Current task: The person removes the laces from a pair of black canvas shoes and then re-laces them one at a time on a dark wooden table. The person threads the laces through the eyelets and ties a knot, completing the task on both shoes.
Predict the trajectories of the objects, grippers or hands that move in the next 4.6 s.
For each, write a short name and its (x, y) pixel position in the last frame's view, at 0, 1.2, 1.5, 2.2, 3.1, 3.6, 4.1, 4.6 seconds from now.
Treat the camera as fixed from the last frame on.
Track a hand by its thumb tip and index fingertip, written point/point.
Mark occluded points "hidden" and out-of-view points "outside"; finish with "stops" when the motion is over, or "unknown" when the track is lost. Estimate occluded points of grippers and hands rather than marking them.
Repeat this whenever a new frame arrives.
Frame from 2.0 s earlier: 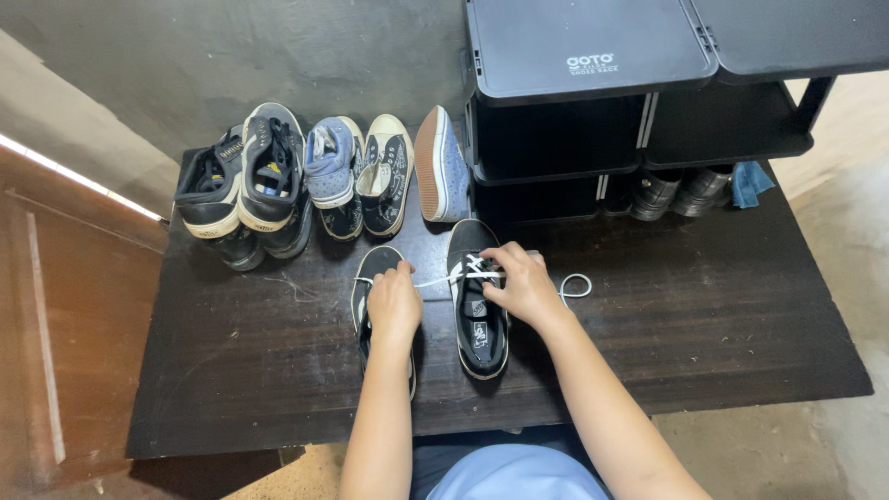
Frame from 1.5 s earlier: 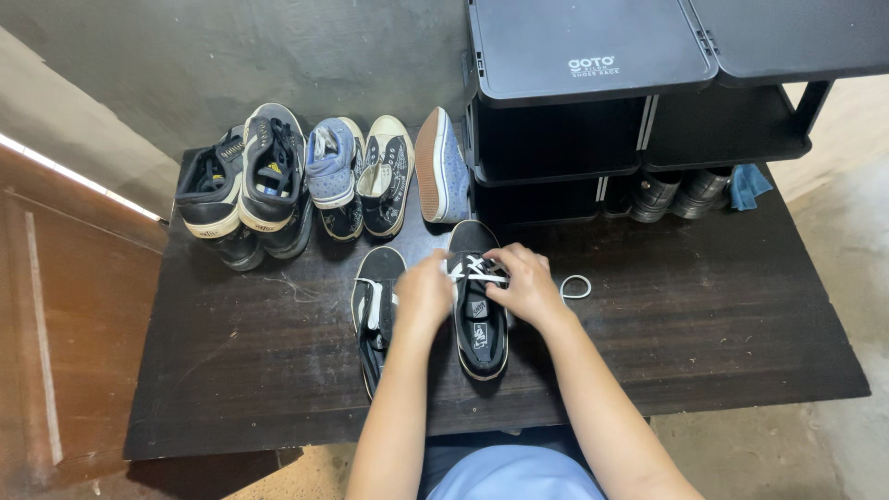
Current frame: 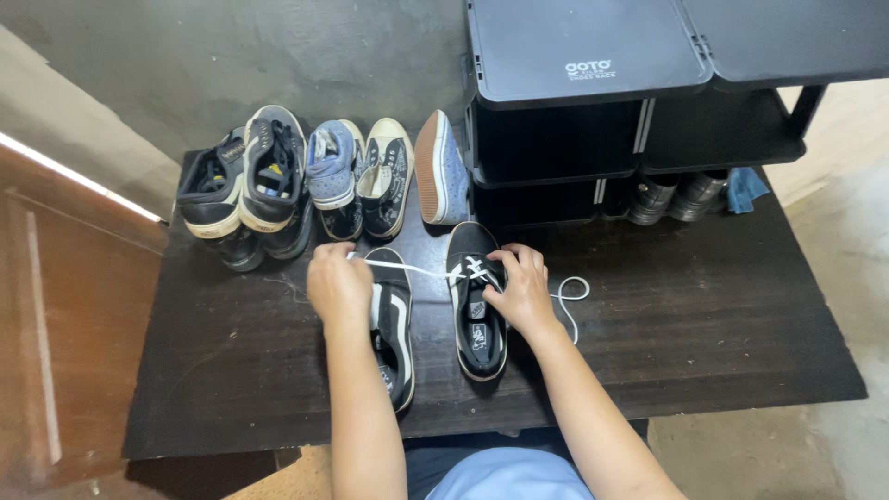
white shoelace: (456, 274) (474, 271) (478, 272) stops
left hand: (363, 259)/(363, 247) (468, 272)/(454, 284) (467, 268)/(452, 278) (491, 270)/(484, 267) (479, 268)/(470, 273) (463, 259)/(457, 265) (481, 271)/(473, 273) (487, 279)/(468, 287)
right hand: (490, 288)/(492, 257) (492, 281)/(497, 281) (505, 270)/(506, 264) (489, 276)/(492, 261) (489, 271)/(491, 259) (513, 259)/(544, 212) (493, 269)/(490, 256) (483, 283)/(485, 249)

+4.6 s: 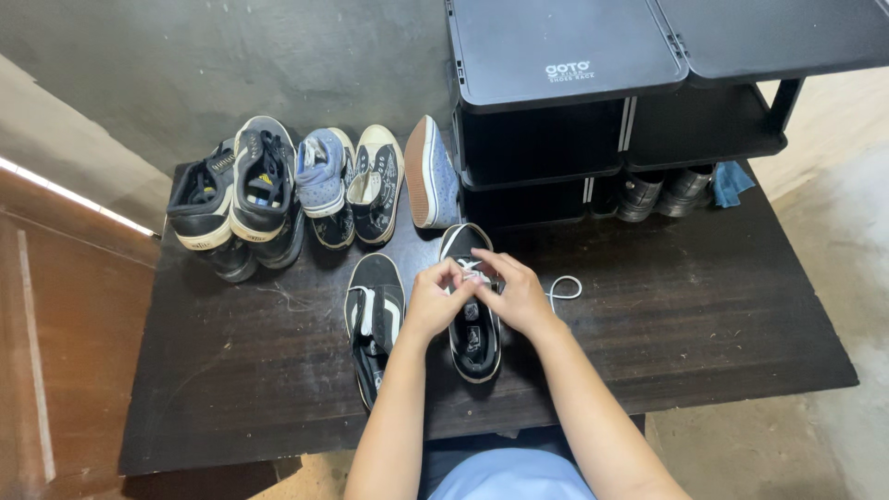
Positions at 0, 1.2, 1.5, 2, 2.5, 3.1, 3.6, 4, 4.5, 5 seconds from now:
white shoelace: (472, 274) (479, 276) (480, 275) (485, 277) (498, 282) (495, 282) stops
left hand: (478, 281)/(459, 290) (482, 298)/(482, 290) (485, 294)/(484, 289) (490, 290)/(487, 285) (480, 294)/(476, 281) (474, 293)/(473, 282) (475, 278)/(476, 271) (468, 260)/(466, 250) (474, 269)/(473, 262) (477, 282)/(478, 273)
right hand: (474, 285)/(475, 252) (497, 293)/(497, 278) (498, 294)/(496, 280) (500, 289)/(491, 287) (537, 277)/(531, 273) (526, 282)/(527, 277) (495, 300)/(494, 288) (531, 286)/(535, 277) (512, 296)/(515, 293) (495, 305)/(496, 293)

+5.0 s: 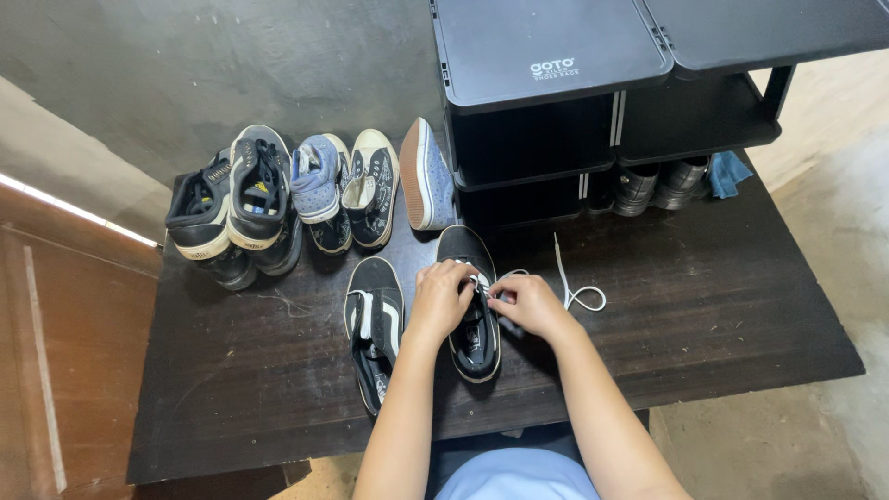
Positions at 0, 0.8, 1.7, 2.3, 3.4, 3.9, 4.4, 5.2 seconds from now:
white shoelace: (486, 285) (481, 282) (492, 288) (499, 271) (507, 273) (485, 281) (473, 276) (472, 279)
left hand: (472, 284)/(473, 275) (473, 294)/(474, 276) (475, 293)/(473, 275) (483, 258)/(477, 259) (463, 256)/(452, 233) (468, 311)/(457, 265) (449, 297)/(446, 267) (443, 287)/(443, 270)
right hand: (491, 306)/(493, 294) (487, 291)/(486, 278) (498, 265)/(503, 278) (529, 251)/(525, 259) (619, 232)/(607, 247) (499, 273)/(497, 262) (464, 295)/(462, 287) (462, 297)/(463, 271)

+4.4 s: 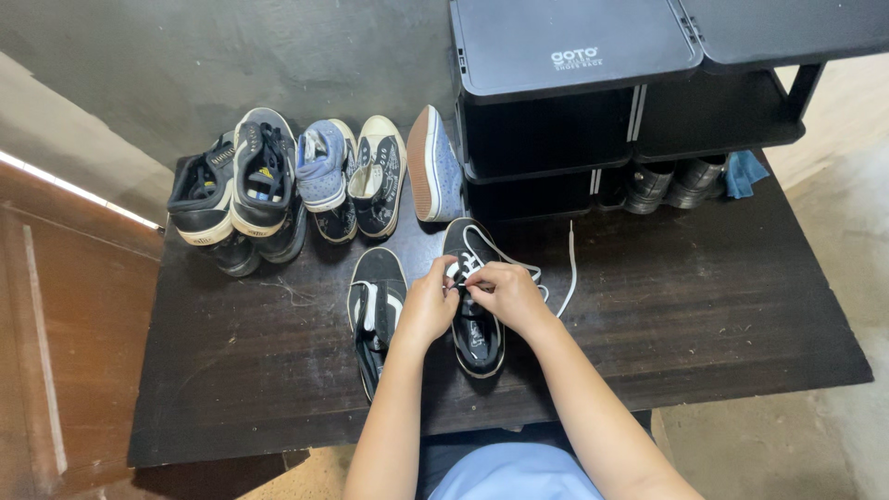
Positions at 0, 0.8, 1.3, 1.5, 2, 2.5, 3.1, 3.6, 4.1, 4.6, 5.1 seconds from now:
left hand: (455, 291)/(453, 260) (450, 281)/(449, 263) (444, 283)/(445, 264) (430, 274)/(428, 249) (443, 301)/(443, 285) (452, 291)/(452, 273) (446, 309)/(440, 290) (409, 253)/(406, 247) (464, 278)/(456, 274) (455, 282)/(437, 292) (460, 274)/(448, 286)
right hand: (471, 289)/(469, 281) (469, 291)/(471, 264) (481, 291)/(483, 260) (487, 291)/(489, 258) (487, 292)/(491, 258) (485, 294)/(490, 257) (482, 294)/(487, 246) (483, 292)/(485, 254) (486, 294)/(483, 262) (484, 299)/(486, 269) (488, 283)/(491, 262)

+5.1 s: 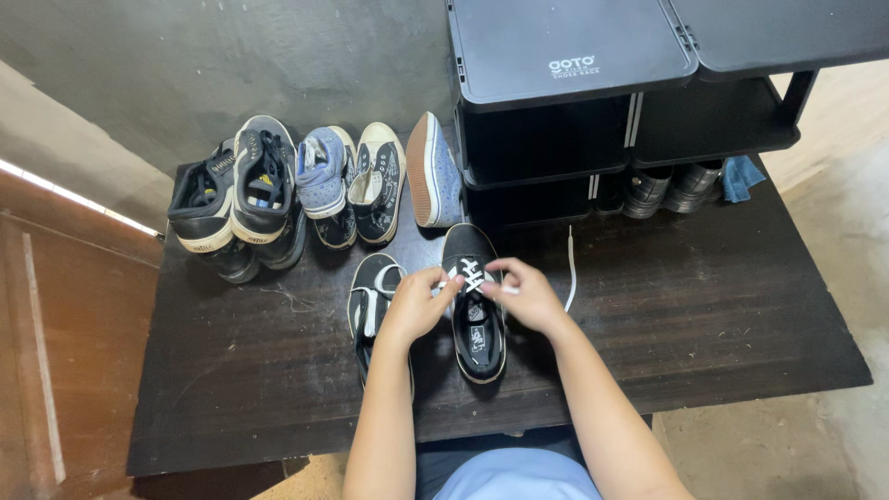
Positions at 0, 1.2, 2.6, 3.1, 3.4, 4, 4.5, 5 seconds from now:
white shoelace: (471, 279) (486, 276) (480, 280) (464, 280) (473, 284) (484, 288) (498, 297) (489, 295)
left hand: (460, 279)/(448, 292) (472, 278)/(464, 284) (484, 290)/(474, 298) (421, 269)/(412, 249) (471, 305)/(473, 293) (486, 310)/(485, 305) (438, 285)/(438, 273) (464, 271)/(458, 265)
right hand: (488, 288)/(490, 267) (508, 257)/(510, 237) (487, 281)/(494, 252) (481, 310)/(488, 273) (491, 306)/(499, 274) (498, 302)/(493, 297) (593, 266)/(581, 268) (493, 308)/(494, 305)

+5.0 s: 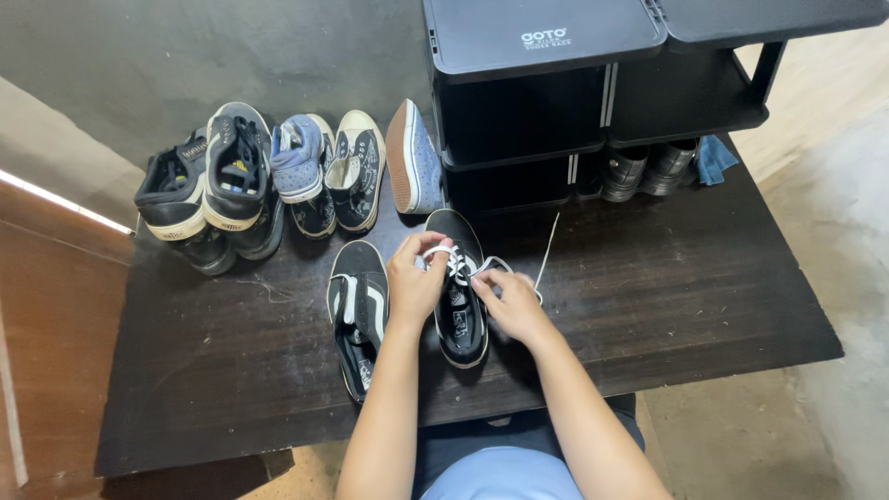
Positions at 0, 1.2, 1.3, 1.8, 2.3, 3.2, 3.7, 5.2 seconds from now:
white shoelace: (472, 268) (496, 276) (495, 276) (488, 275) (497, 273) (528, 265) (529, 260) (499, 287)
left hand: (447, 242)/(441, 237) (462, 276)/(463, 261) (460, 276)/(462, 261) (455, 276)/(456, 262) (489, 274)/(482, 263) (517, 266)/(510, 248) (511, 257)/(506, 248) (469, 293)/(445, 255)
right hand: (476, 282)/(477, 280) (517, 296)/(520, 298) (512, 284)/(513, 283) (497, 284)/(496, 298) (499, 262)/(489, 261) (566, 240)/(550, 238) (569, 240)/(554, 240) (530, 245)/(528, 245)

